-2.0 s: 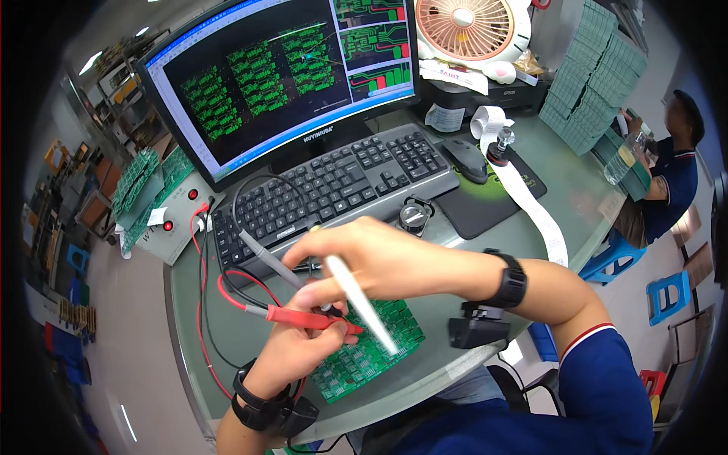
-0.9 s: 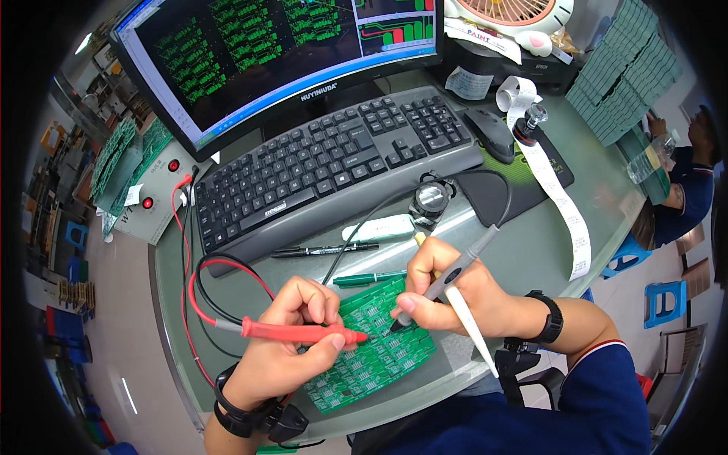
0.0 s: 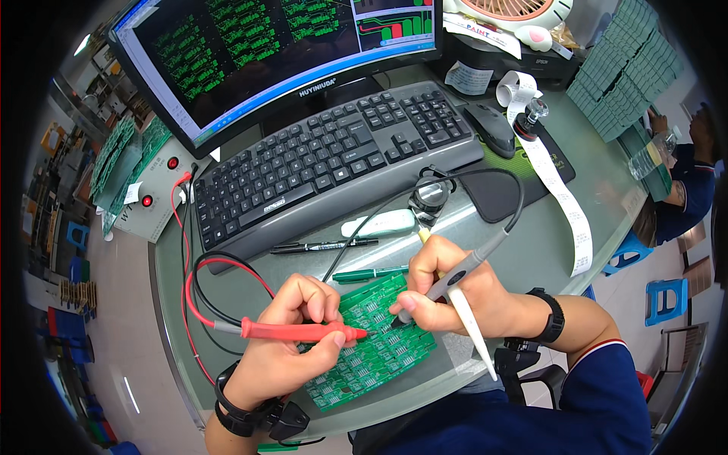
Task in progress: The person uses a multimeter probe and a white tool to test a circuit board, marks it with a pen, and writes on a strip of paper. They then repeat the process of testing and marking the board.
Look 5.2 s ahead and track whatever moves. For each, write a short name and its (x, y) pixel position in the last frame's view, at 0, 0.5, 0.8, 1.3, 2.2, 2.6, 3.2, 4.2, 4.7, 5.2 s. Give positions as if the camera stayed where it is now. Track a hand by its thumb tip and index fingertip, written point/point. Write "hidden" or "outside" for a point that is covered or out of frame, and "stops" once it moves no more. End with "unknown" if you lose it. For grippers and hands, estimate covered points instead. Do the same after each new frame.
red multimeter probe: (300, 332) (299, 330) (300, 330) (305, 318) (302, 309) (239, 322) (267, 368) (243, 382) (257, 356) (244, 327)
gray multimeter probe: (448, 281) (449, 281) (449, 280) (392, 250) (271, 285) (183, 287) (234, 313) (227, 351) (250, 307) (229, 280)
white pen-shaped tool with yellow tip: (463, 309) (464, 310) (464, 310) (433, 288) (357, 235) (406, 185) (432, 275) (465, 295) (466, 293) (461, 301)
black marker pen: (324, 245) (324, 245) (324, 245) (324, 245) (325, 241) (331, 210) (353, 231) (415, 272) (413, 273) (435, 266)
green circuit board panel: (369, 347) (369, 347) (369, 347) (369, 347) (369, 347) (369, 347) (369, 347) (348, 327) (348, 331) (330, 295)
left hand: (345, 335)/(317, 318) (345, 332)/(316, 312) (342, 333)/(316, 314) (349, 322)/(348, 271) (347, 320)/(337, 306) (218, 277)/(272, 303) (286, 351)/(327, 368) (262, 367)/(277, 352) (290, 342)/(302, 343) (273, 311)/(290, 311)
right hand: (403, 303)/(423, 288) (401, 302)/(424, 290) (401, 303)/(421, 288) (361, 278)/(386, 255) (352, 244)/(341, 232) (366, 193)/(366, 174) (306, 296)/(328, 274) (386, 298)/(405, 296) (389, 302)/(402, 293) (397, 293)/(415, 279)

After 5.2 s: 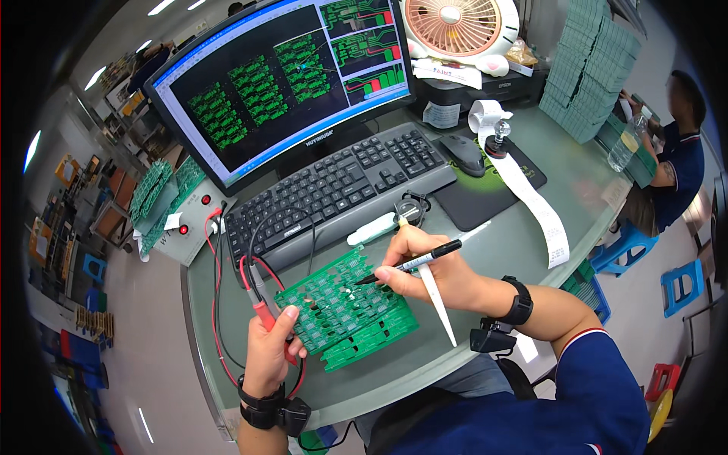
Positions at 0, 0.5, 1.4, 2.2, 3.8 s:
white pen-shaped tool with yellow tip: (430, 284) (424, 287) (430, 284) (467, 232) (391, 301)
black marker pen: (412, 263) (409, 266) (417, 255) (449, 206) (351, 266)
left hand: (292, 308)/(306, 310) (293, 309)/(304, 318) (293, 309)/(307, 315) (289, 309)/(300, 316) (294, 304)/(291, 306)
right hand: (380, 280)/(394, 271) (376, 281)/(390, 272) (383, 270)/(396, 264) (420, 198)/(412, 207) (393, 324)/(362, 294)

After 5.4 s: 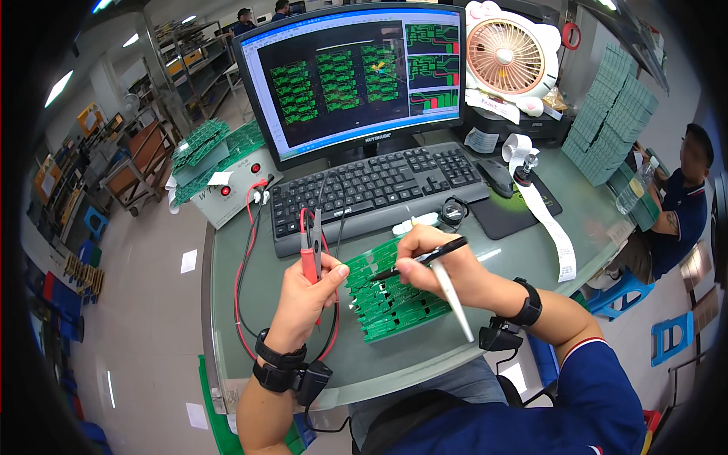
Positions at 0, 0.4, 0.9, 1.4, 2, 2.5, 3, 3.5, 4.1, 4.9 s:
red multimeter probe: (309, 270) (304, 269) (264, 290) (265, 343) (275, 351) (283, 331) (279, 294) (296, 298) (305, 295) (301, 295)
gray multimeter probe: (317, 241) (306, 240) (254, 255) (269, 311) (279, 310) (284, 296) (288, 264) (307, 274) (318, 274) (313, 270)
white pen-shaped tool with yellow tip: (448, 289) (435, 278) (416, 303) (431, 233) (392, 257) (401, 256) (454, 237) (438, 291) (417, 318) (418, 320)
black marker pen: (421, 258) (404, 233) (382, 266) (368, 234) (344, 257) (349, 246) (430, 245) (430, 238) stops
green circuit board panel: (392, 284) (387, 285) (372, 310) (388, 306) (388, 306) (388, 306) (388, 306) (376, 303) (391, 298) (387, 297)
left hand: (347, 267)/(340, 271) (334, 264)/(332, 269) (268, 253)/(282, 271) (270, 302)/(296, 344) (283, 315)/(306, 347) (289, 303)/(307, 329) (304, 280)/(307, 293) (327, 294)/(325, 304) (339, 291)/(334, 302) (337, 293)/(331, 302)
right hand: (398, 270)/(403, 261) (409, 301)/(405, 259) (406, 335)/(389, 289) (364, 214)/(367, 229) (330, 252)/(338, 255) (350, 233)/(359, 237) (407, 233)/(420, 221) (389, 302)/(378, 298) (386, 325)/(384, 315) (389, 322)/(384, 313)

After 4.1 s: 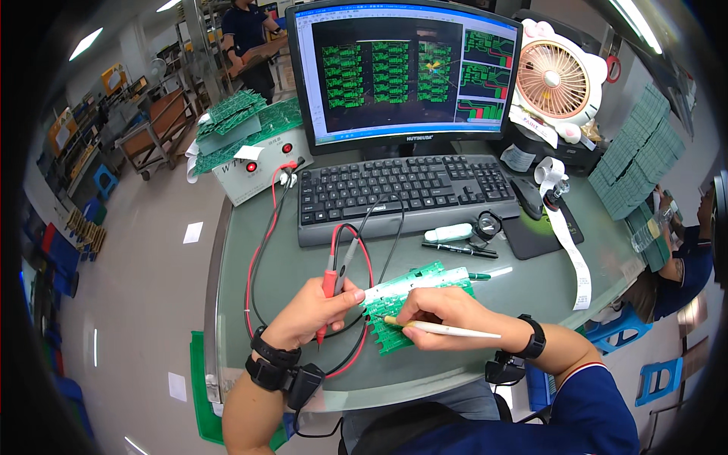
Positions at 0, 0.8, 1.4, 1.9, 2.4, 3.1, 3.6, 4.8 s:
red multimeter probe: (328, 291) (322, 292) (284, 278) (284, 246) (286, 274) (288, 288) stops
gray multimeter probe: (344, 271) (339, 267) (284, 253) (283, 229) (295, 246) (305, 267) stops
white pen-shaped tool with yellow tip: (444, 330) (444, 331) (430, 316) (609, 261) (604, 293) (614, 308) (604, 311) (608, 292)
green circuit board panel: (415, 305) (412, 304) (382, 318) (590, 239) (586, 210) stops
left hand: (363, 291)/(356, 303) (361, 293)/(352, 302) (322, 292)/(322, 291) (301, 258)/(303, 261) (294, 254)/(285, 233) (569, 338)/(568, 310) unknown
right hand: (411, 333)/(410, 323) (414, 331)/(410, 321) (426, 351)/(423, 305) (592, 258)/(604, 248) (591, 283)/(584, 283) (603, 303)/(596, 295) (591, 311)/(591, 310) (607, 276)/(606, 274)

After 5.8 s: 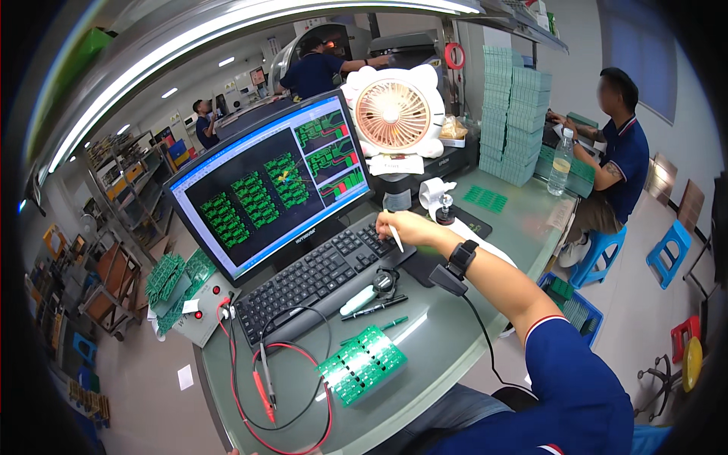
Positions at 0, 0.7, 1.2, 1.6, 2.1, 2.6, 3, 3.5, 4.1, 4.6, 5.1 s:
red multimeter probe: (264, 395) (264, 395) (264, 395) (264, 395) (262, 388) (234, 417) (213, 418) (211, 411) outside (216, 438) (255, 403)
gray multimeter probe: (267, 375) (267, 375) (267, 375) (267, 375) (265, 366) (217, 387) (194, 385) (184, 383) (155, 436) (184, 417) (217, 384)
white pen-shaped tool with yellow tip: (394, 231) (385, 221) (385, 233) (394, 231) (345, 297) (323, 308) (334, 339) (351, 373) (343, 377) (380, 332) (403, 350)
green circuit board panel: (362, 364) (362, 364) (362, 364) (362, 364) (362, 364) (362, 364) (362, 364) (356, 379) (355, 373) (337, 367) (365, 375)
left hand: outside outside/(256, 454) outside/(259, 454) (248, 438)/(245, 433) (271, 377)/(248, 382) (218, 383)/(222, 391) (200, 391)/(204, 395) (189, 387)/(194, 383) (146, 442)/(130, 425) (165, 406)/(184, 407) (204, 373)/(237, 367)
right hand: (381, 230)/(382, 230) (379, 215)/(380, 215) (375, 231)/(377, 228) (389, 227)/(390, 220) (334, 304)/(324, 289) (317, 313)/(311, 307) (327, 357)/(314, 339) (366, 393)/(331, 372) (361, 396)/(327, 376) (372, 375)/(329, 323) (405, 384)/(389, 359)

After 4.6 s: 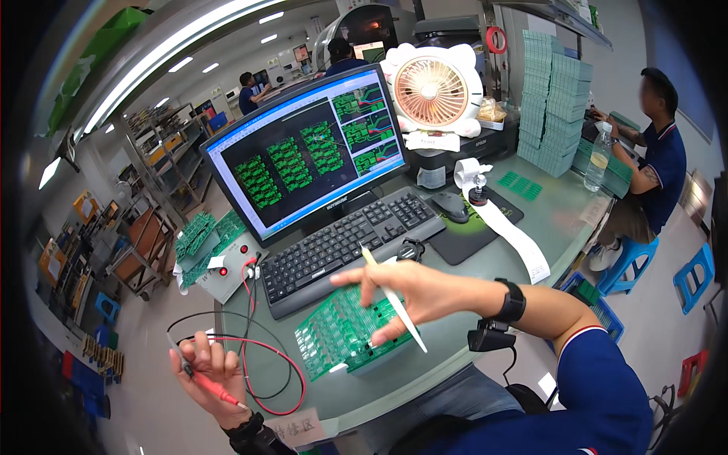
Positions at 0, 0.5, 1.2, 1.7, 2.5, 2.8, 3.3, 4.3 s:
red multimeter probe: (214, 388) (259, 358) (326, 337) (330, 329) (326, 317) (339, 323) stops
gray multimeter probe: (185, 363) (225, 333) (310, 299) (373, 277) (410, 272) (418, 280) (423, 285) (425, 287)
white pen-shaped tool with yellow tip: (394, 299) (417, 325) (396, 299) (402, 272) (432, 275) (429, 297) (425, 303) (425, 304)
green circuit board panel: (345, 330) (375, 346) stops
left hand: (171, 351)/(188, 353) (214, 322)/(247, 319) (329, 308)/(345, 331) (334, 305)/(350, 331) (347, 317)/(335, 312) (363, 324)/(351, 318) (368, 326)/(356, 320) (363, 323)/(353, 317)
right hand: (379, 344)/(344, 284) (413, 361)/(401, 333) (361, 311)/(360, 301) (369, 280)/(374, 289) (395, 287)/(405, 288) (394, 305)/(406, 300) (394, 312)/(405, 305) (394, 318)/(406, 307)

